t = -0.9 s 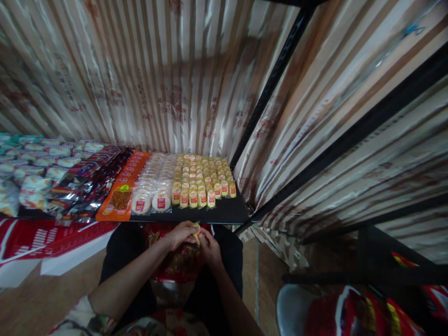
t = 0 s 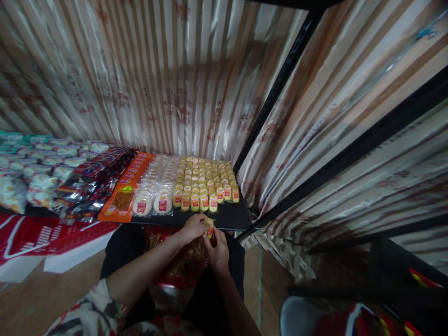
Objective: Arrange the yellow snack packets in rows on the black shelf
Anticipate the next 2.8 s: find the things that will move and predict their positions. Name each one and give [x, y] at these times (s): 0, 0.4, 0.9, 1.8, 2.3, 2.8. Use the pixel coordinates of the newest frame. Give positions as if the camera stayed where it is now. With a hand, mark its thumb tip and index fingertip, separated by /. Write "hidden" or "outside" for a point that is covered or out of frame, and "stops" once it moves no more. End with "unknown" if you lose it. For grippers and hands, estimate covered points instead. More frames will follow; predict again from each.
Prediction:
yellow snack packet with red label: [208, 229] [221, 217] [226, 206] [222, 201] stops
left hand: [210, 226]/[210, 224] [217, 217]/[217, 211] [217, 213]/[221, 207] [214, 212]/[222, 208] stops
right hand: [206, 235]/[209, 226] [218, 223]/[222, 216] [224, 209]/[228, 204] stops

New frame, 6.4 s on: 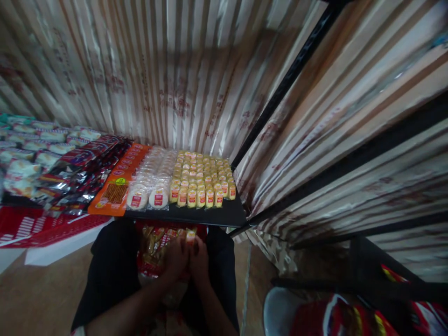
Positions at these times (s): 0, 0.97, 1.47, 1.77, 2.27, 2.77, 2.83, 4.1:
yellow snack packet with red label: [190, 237] [232, 207] [229, 199] [229, 196] [227, 194] [230, 197] [232, 197] [226, 196]
left hand: [184, 241]/[186, 243] [228, 212]/[228, 205] unknown
right hand: [192, 245]/[193, 236] [231, 213]/[235, 203] [230, 205]/[232, 197] [229, 204]/[232, 195] [229, 204]/[228, 201] [223, 211]/[223, 207] [223, 210]/[223, 207] [225, 203]/[230, 197]

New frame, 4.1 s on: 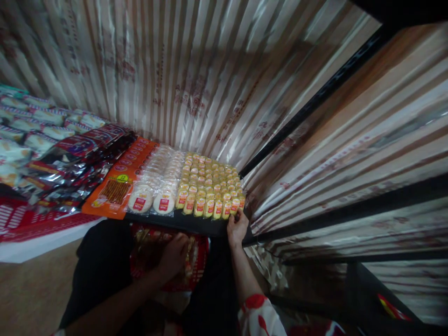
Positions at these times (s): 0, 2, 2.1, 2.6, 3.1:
yellow snack packet with red label: hidden hidden hidden [182, 247] [193, 249]

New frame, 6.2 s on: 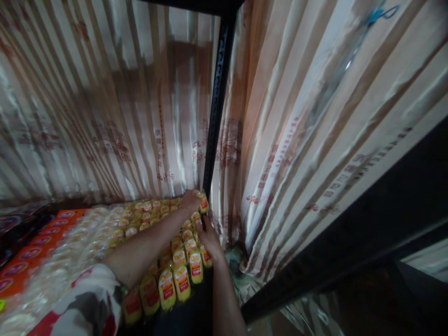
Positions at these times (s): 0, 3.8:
left hand: [201, 200]/[201, 196] [197, 206]/[202, 205]

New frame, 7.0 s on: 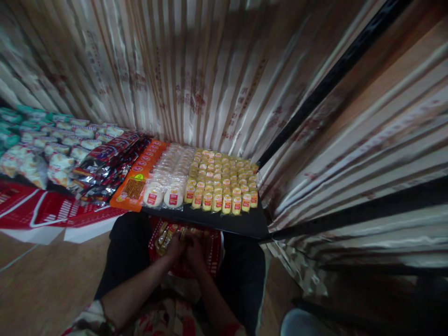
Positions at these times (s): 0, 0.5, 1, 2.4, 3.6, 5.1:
yellow snack packet with red label: hidden [191, 235] [209, 240] [265, 192] [271, 165] [260, 170]
left hand: [184, 240]/[185, 237] [196, 244]/[197, 238] [213, 249]/[214, 242] [259, 197]/[262, 197] [272, 168]/[268, 169] [261, 173]/[256, 172]

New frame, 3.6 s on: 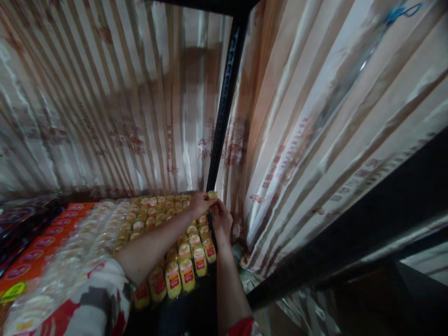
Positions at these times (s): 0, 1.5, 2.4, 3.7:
yellow snack packet with red label: [211, 198] [206, 204] stops
left hand: [214, 200]/[211, 202] [207, 208]/[203, 208] [205, 208]/[207, 204] [204, 206]/[205, 198]
right hand: [216, 205]/[214, 199] [213, 209]/[206, 206] stops

